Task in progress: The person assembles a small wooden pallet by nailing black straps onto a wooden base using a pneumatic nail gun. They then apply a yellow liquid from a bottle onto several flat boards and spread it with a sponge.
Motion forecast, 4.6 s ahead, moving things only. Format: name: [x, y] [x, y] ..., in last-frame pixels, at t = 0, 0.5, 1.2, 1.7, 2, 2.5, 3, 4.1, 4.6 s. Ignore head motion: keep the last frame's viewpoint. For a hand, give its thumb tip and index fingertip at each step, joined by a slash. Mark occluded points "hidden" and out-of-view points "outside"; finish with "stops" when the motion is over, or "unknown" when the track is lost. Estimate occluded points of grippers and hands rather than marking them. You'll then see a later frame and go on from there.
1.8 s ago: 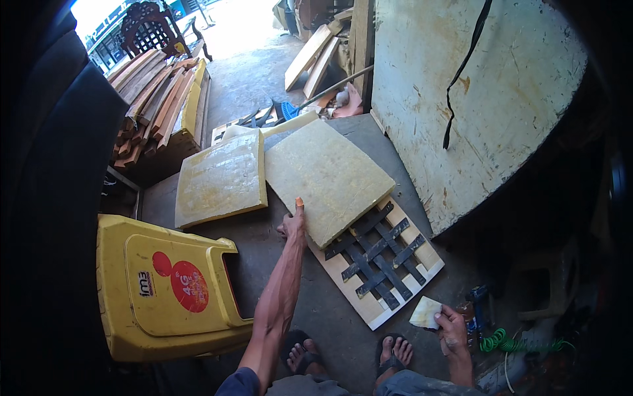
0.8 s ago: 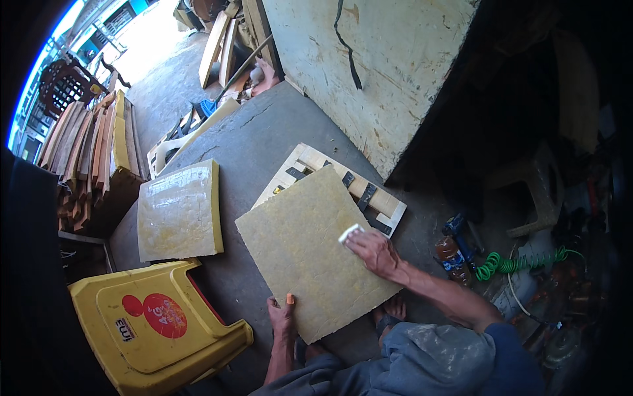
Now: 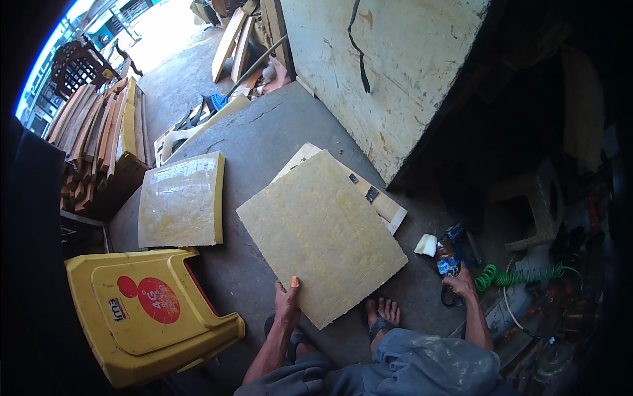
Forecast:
square yellow foam board: [321, 238] [339, 234] [335, 236] [335, 234] [335, 231] [338, 232] [336, 235] hidden [320, 232]
plastic bottle of amber glue: [447, 260] [300, 208] [306, 197] [368, 188] [322, 290] [371, 281] [412, 260] [426, 182] [424, 180]
left hand: [295, 278]/[288, 273] [335, 299]/[322, 280] [337, 299]/[322, 281] [335, 295]/[325, 280] [296, 286]/[325, 281] [303, 282]/[327, 278] [295, 283]/[319, 279] unknown
right hand: [437, 279]/[439, 272] [291, 236]/[295, 208] [305, 212]/[312, 192] [356, 202]/[366, 184] [326, 290]/[326, 265] [356, 292]/[360, 265] [387, 272]/[397, 248] [416, 177]/[417, 175] [407, 190]/[411, 179]

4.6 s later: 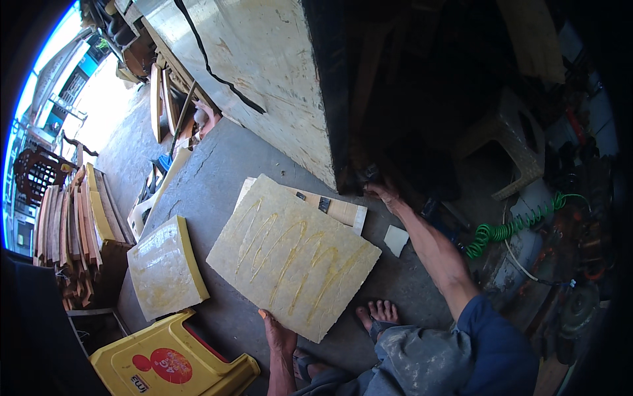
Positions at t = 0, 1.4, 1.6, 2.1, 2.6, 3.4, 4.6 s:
square yellow foam board: [292, 256] [301, 257] [295, 254] [295, 253] [297, 256] [296, 253] [303, 251]
small white sponge: [396, 240] [260, 194] [307, 225] [243, 212] [362, 305] [314, 300] [317, 321]
left hand: [260, 311]/[276, 294] [269, 305]/[286, 289] [270, 307]/[285, 293] [266, 304]/[284, 288] [269, 306]/[287, 290] [268, 302]/[290, 286] [278, 300]/[293, 288]
right hand: [364, 184]/[366, 169] [269, 189]/[265, 193] [321, 228]/[304, 231] [254, 208]/[241, 207] [372, 295]/[357, 299] [325, 293]/[309, 295] [329, 330]/[316, 324]

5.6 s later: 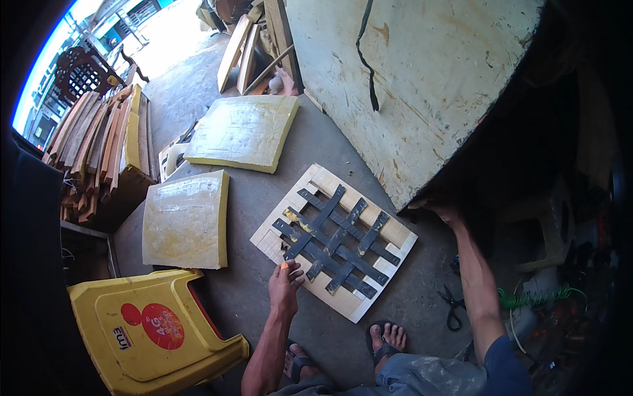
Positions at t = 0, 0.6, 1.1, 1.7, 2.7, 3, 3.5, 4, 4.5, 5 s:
small white sponge: [418, 204] [385, 295] [324, 289] [302, 311] [273, 218] [275, 258] [284, 264] [278, 305] [279, 293] [289, 302]
plastic bottle of amber glue: hidden [378, 281] [310, 337] [299, 355] [267, 359] [271, 359] [278, 345] [282, 346] [272, 330] [258, 293]
left hand: [286, 263]/[293, 262] [375, 306]/[372, 268] [323, 350]/[306, 336] [310, 362]/[296, 357] [281, 366]/[263, 353] [285, 366]/[266, 352] [289, 353]/[276, 341] [291, 353]/[280, 345] [271, 325]/[271, 326] [243, 287]/[263, 282]
right hand: [423, 206]/[417, 200] [391, 298]/[386, 291] [328, 289]/[324, 288] [310, 315]/[306, 312] [277, 223]/[276, 222] [284, 261]/[274, 256] [295, 263]/[282, 260] [296, 305]/[272, 302] [296, 290]/[276, 289] [299, 299]/[291, 295]

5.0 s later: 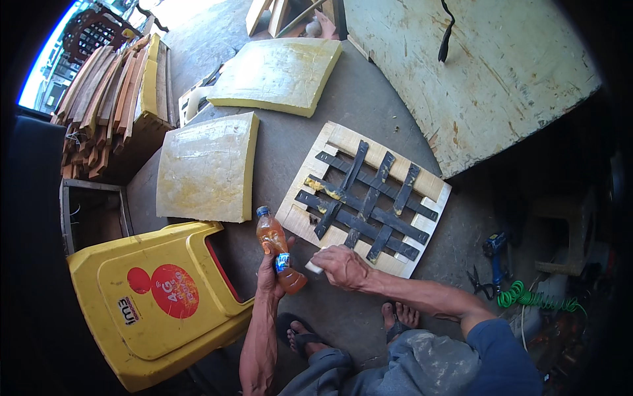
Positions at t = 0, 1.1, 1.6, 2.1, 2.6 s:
small white sponge: [315, 265] [324, 220] [385, 164] [351, 220] [419, 168]
plastic bottle of amber glue: [279, 251] [315, 273] [312, 262] [325, 275] [325, 271]
left hand: [263, 245]/[285, 239] [322, 275]/[313, 262] [302, 256]/[311, 247] [331, 276]/[324, 265] [319, 266]/[327, 258]
right hand: [326, 263]/[317, 257] [338, 222]/[320, 215] [395, 169]/[386, 160] [362, 226]/[349, 216] [425, 178]/[417, 167]

